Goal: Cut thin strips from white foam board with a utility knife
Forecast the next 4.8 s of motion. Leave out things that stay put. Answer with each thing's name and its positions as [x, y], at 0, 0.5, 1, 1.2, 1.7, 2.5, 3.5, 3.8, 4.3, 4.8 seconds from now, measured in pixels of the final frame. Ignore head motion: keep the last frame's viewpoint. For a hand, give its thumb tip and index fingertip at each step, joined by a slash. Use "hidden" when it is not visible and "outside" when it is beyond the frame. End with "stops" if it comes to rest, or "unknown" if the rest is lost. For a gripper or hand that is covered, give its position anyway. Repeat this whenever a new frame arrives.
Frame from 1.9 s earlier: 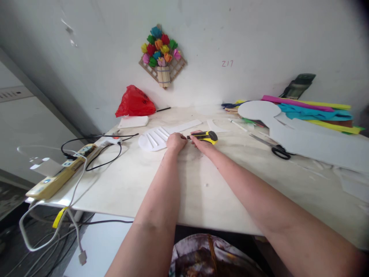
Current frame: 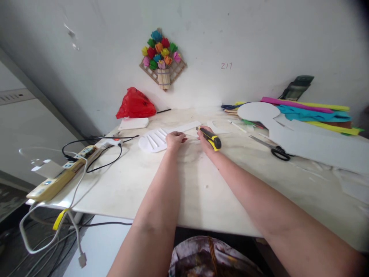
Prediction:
yellow and black utility knife: hidden hidden [209, 138] [212, 137] [211, 134] [218, 132] [214, 134] stops
thin white foam strip: [191, 139] [191, 134] [190, 130] [195, 140] [195, 140] [197, 139] [194, 140] stops
left hand: [185, 135]/[184, 136] [187, 131]/[184, 133] [183, 128]/[181, 125] [169, 122]/[167, 116] [191, 123]/[188, 113] [192, 145]/[193, 143] stops

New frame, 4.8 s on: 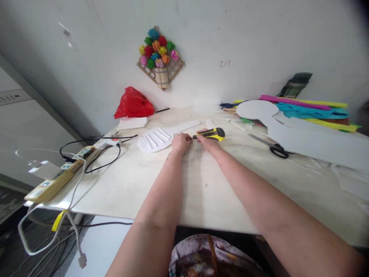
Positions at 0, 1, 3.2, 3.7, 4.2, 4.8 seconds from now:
yellow and black utility knife: [210, 134] [211, 134] [211, 134] [221, 131] [229, 130] [223, 130]
thin white foam strip: [193, 138] [193, 139] [194, 138] [195, 137] [192, 134] [188, 131]
left hand: [191, 141]/[191, 140] [192, 141]/[191, 140] [192, 141]/[192, 140] [190, 138]/[191, 138] [195, 133]/[191, 135] [190, 132]/[188, 133]
right hand: [198, 136]/[197, 134] [200, 137]/[198, 134] [200, 137]/[198, 134] [207, 131]/[206, 128] [222, 124]/[222, 119] [222, 131]/[226, 131]

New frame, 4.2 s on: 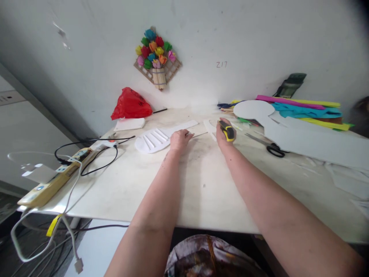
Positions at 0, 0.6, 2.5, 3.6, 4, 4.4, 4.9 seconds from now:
thin white foam strip: [190, 135] [185, 132] [193, 143] stops
right hand: [219, 124]/[219, 119] [219, 131]/[224, 131] [208, 136]/[210, 136] [191, 137]/[193, 139] [192, 137]/[193, 138] [191, 137]/[192, 138] [189, 139]/[190, 138]

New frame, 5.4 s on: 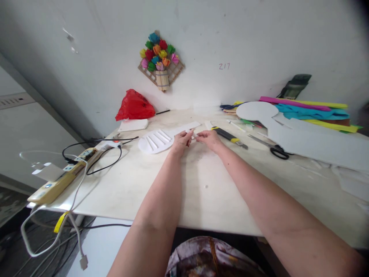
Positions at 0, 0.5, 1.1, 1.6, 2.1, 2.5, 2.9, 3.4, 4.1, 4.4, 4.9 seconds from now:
yellow and black utility knife: [228, 136] [228, 136] [228, 136] [228, 136] [228, 136] [228, 136] [228, 136] [227, 135] [225, 122] [222, 123] [225, 123]
left hand: [193, 128]/[193, 135] [186, 129]/[194, 132] [186, 128]/[195, 132] [196, 141]/[199, 134] [198, 144]/[200, 144] [198, 144]/[198, 143] [197, 141]/[194, 141] [197, 139]/[194, 140] [194, 138]/[192, 139] [192, 140]/[191, 140] [192, 142]/[193, 140]
right hand: [195, 138]/[195, 138] [195, 139]/[194, 138] [196, 139]/[195, 139] [201, 140]/[200, 138] [202, 143]/[200, 142] [204, 143]/[199, 141] [207, 139]/[199, 131] [224, 136]/[227, 135] [221, 122]/[222, 121] [218, 122]/[221, 121] [220, 117]/[218, 123]

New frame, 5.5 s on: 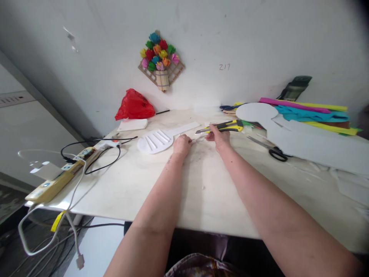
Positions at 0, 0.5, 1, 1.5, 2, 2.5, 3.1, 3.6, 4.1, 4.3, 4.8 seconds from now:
yellow and black utility knife: [223, 127] [219, 130] [223, 132] [220, 131] [216, 136] stops
right hand: [209, 123]/[211, 125] [208, 123]/[208, 125] [210, 125]/[214, 124] [203, 129]/[204, 130] [202, 135]/[202, 134] [201, 136]/[200, 134] stops

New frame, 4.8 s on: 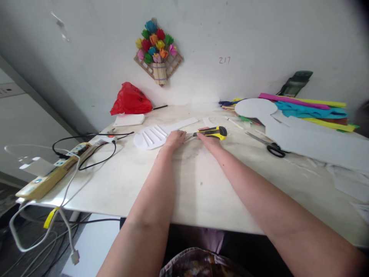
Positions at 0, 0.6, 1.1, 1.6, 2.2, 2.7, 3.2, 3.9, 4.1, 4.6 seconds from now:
left hand: [186, 133]/[186, 139] [192, 143]/[190, 138] [185, 130]/[187, 138] [191, 140]/[191, 138] [190, 139]/[191, 138] [186, 131]/[187, 137] [192, 138]/[191, 136] stops

